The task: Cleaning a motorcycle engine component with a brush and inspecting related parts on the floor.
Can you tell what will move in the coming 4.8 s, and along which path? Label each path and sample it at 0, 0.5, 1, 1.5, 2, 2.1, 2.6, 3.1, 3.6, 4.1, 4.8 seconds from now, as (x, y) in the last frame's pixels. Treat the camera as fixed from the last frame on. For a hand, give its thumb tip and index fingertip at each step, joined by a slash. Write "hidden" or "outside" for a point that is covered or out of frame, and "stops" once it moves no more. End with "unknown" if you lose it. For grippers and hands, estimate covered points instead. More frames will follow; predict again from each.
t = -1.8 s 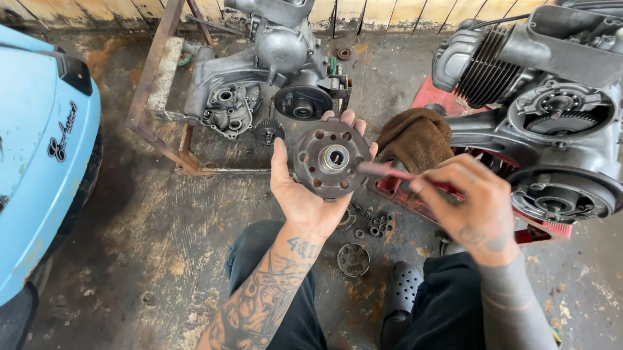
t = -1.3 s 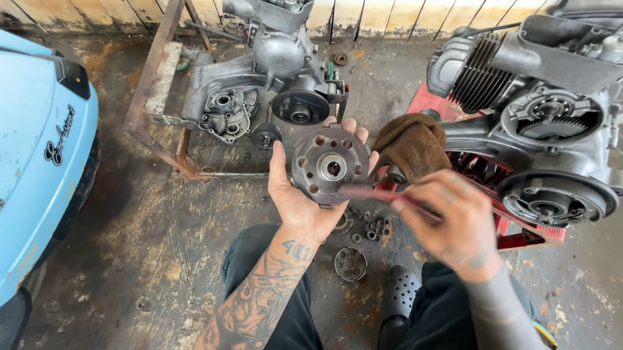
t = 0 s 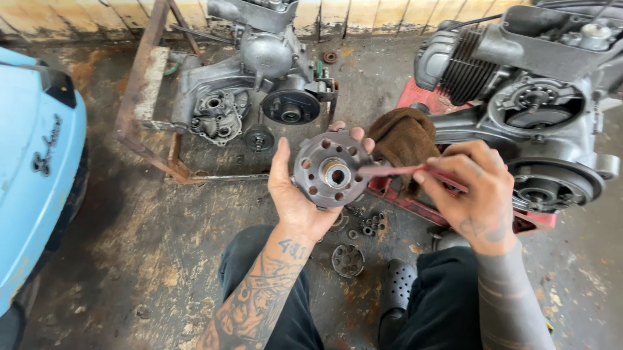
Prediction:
round metal clutch hub with holes: (333, 170) (332, 171) (332, 172) (360, 192) (359, 194) (360, 194) (359, 190) (352, 189) (356, 190) (360, 192) (352, 182)
red-handled wire brush: (411, 172) (386, 188) (393, 183) (399, 184) (399, 183) (407, 177) (399, 182) (399, 183) (406, 169) (402, 180) (412, 166)
left hand: (282, 139)/(336, 126) (282, 140)/(336, 128) (283, 142)/(336, 129) (332, 144)/(388, 156) (332, 150)/(377, 160) (338, 151)/(379, 159) (331, 142)/(382, 156) (320, 144)/(375, 151) (330, 143)/(371, 153) (334, 145)/(378, 158) (304, 141)/(366, 139)
right hand: (419, 174)/(431, 163) (388, 192)/(399, 184) (397, 188)/(407, 177) (412, 192)/(417, 181) (406, 188)/(414, 183) (411, 180)/(421, 176) (407, 187)/(416, 175) (404, 189)/(413, 176) (409, 170)/(419, 167) (402, 179)/(409, 177) (413, 170)/(426, 165)

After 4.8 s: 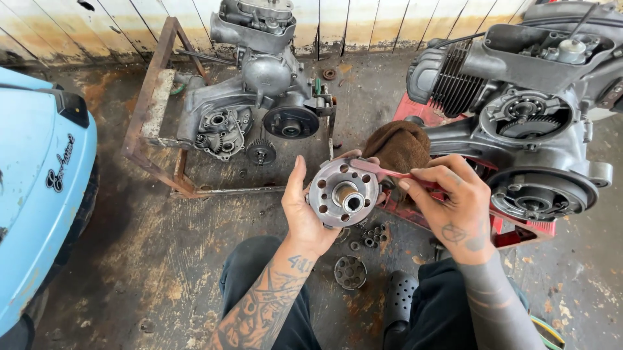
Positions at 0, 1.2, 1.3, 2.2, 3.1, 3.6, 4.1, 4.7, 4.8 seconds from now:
round metal clutch hub with holes: (344, 192) (349, 189) (351, 193) (364, 205) (359, 202) (360, 206) (357, 201) (311, 174) (311, 172)
red-handled wire brush: (401, 176) (410, 172) (400, 178) (407, 176) (412, 172) (385, 198) (409, 175) (380, 188) (361, 206)
left hand: (296, 155)/(356, 151) (298, 152)/(360, 149) (303, 153)/(367, 151) (322, 161)/(381, 171) (313, 165)/(359, 169) (321, 161)/(377, 167) (317, 167)/(361, 168) (239, 166)/(301, 133) (238, 167)/(297, 133)
right hand: (403, 179)/(414, 174) (408, 177)/(417, 173) (397, 183)/(403, 177) (411, 179)/(416, 169) (414, 174)/(421, 167) (387, 201)/(388, 193) (406, 178)/(413, 171) (381, 197)/(386, 191) (364, 213)/(366, 207)

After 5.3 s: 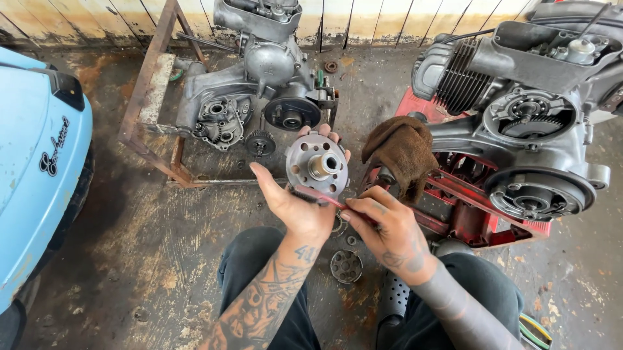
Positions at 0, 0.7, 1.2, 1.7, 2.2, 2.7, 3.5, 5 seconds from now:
round metal clutch hub with holes: (317, 167) (307, 165) (331, 172) (361, 191) (359, 194) (327, 175) (326, 172) (329, 183)
red-handled wire brush: (339, 204) (397, 171) (400, 170) (411, 163) (384, 183) (385, 178) (349, 205) (371, 206)
left hand: (245, 166)/(302, 128) (235, 163)/(293, 120) (271, 156)/(336, 130) (312, 163)/(362, 159) (312, 150)/(370, 154) (274, 150)/(325, 136) (270, 157)/(319, 141) (274, 161)/(322, 149)
right hand: (343, 213)/(344, 206) (401, 180)/(405, 171) (405, 177)/(409, 164) (412, 166)/(419, 156) (385, 187)/(389, 177) (386, 187)/(392, 181) (353, 213)/(356, 209) (378, 211)/(377, 204)

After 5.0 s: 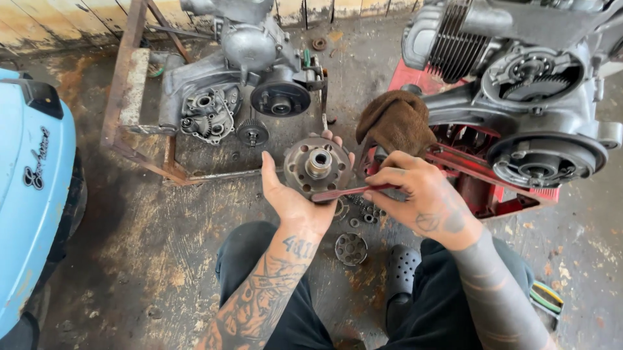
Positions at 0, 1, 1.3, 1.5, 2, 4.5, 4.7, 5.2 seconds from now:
round metal clutch hub with holes: (317, 169) (330, 167) (334, 167) (326, 164) (317, 167) (184, 145) (250, 117) (315, 135)
red-handled wire brush: (362, 190) (383, 176) (393, 168) (383, 178) (379, 176) (343, 81) (347, 106) (385, 125)
left hand: (257, 151)/(308, 134) (273, 145)/(324, 131) (276, 143)/(326, 130) (271, 143)/(319, 128) (260, 148)/(310, 130) (176, 136)/(190, 111) (233, 101)/(252, 78) (285, 114)/(322, 99)
right hand: (370, 195)/(368, 188) (386, 183)/(389, 177) (398, 178)/(398, 177) (385, 185)/(385, 185) (384, 183)/(387, 176) (299, 104)/(299, 104) (353, 107)/(354, 103) (394, 138)/(397, 128)

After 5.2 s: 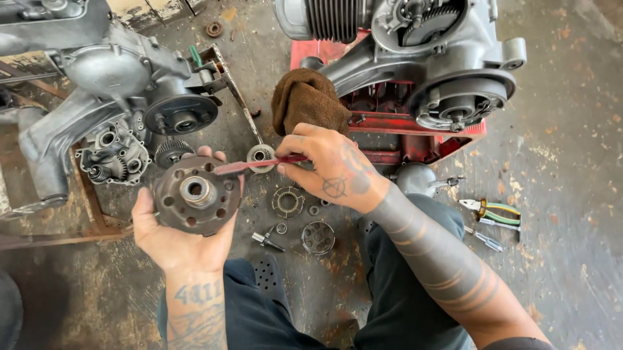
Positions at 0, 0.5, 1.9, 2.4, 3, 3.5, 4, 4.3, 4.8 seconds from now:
round metal clutch hub with holes: (198, 195) (197, 199) (192, 203) (204, 201) (210, 201) stops
red-handled wire brush: (268, 162) (268, 171) (258, 183) (253, 216) (266, 199) (264, 202) (274, 181) (277, 180) (264, 208)
left hand: (146, 190)/(188, 150) (143, 198)/(183, 157) (136, 206)/(178, 159) (142, 198)/(182, 164) (149, 196)/(188, 163) stops
right hand: (284, 172)/(282, 161) (281, 184)/(274, 175) (272, 193)/(265, 183) (271, 211)/(265, 209) (279, 205)/(274, 200) (278, 203)/(274, 195) (281, 190)/(280, 182) (283, 190)/(281, 184) (278, 206)/(273, 199)

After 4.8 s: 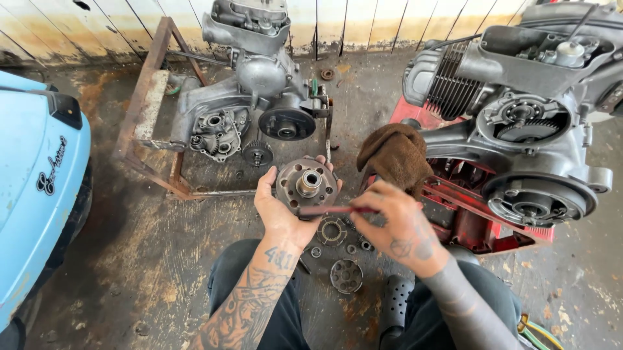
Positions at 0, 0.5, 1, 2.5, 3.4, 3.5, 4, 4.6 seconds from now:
red-handled wire brush: (346, 209) (364, 196) (345, 215) (365, 200) (349, 212) (363, 197) (357, 204) (372, 192)
right hand: (357, 212)/(355, 205) (370, 205)/(371, 199) (358, 220)/(356, 216) (371, 204)/(371, 202) (359, 212)/(359, 210) (369, 202)/(370, 201) (364, 209)/(364, 207) (373, 199)/(375, 199)

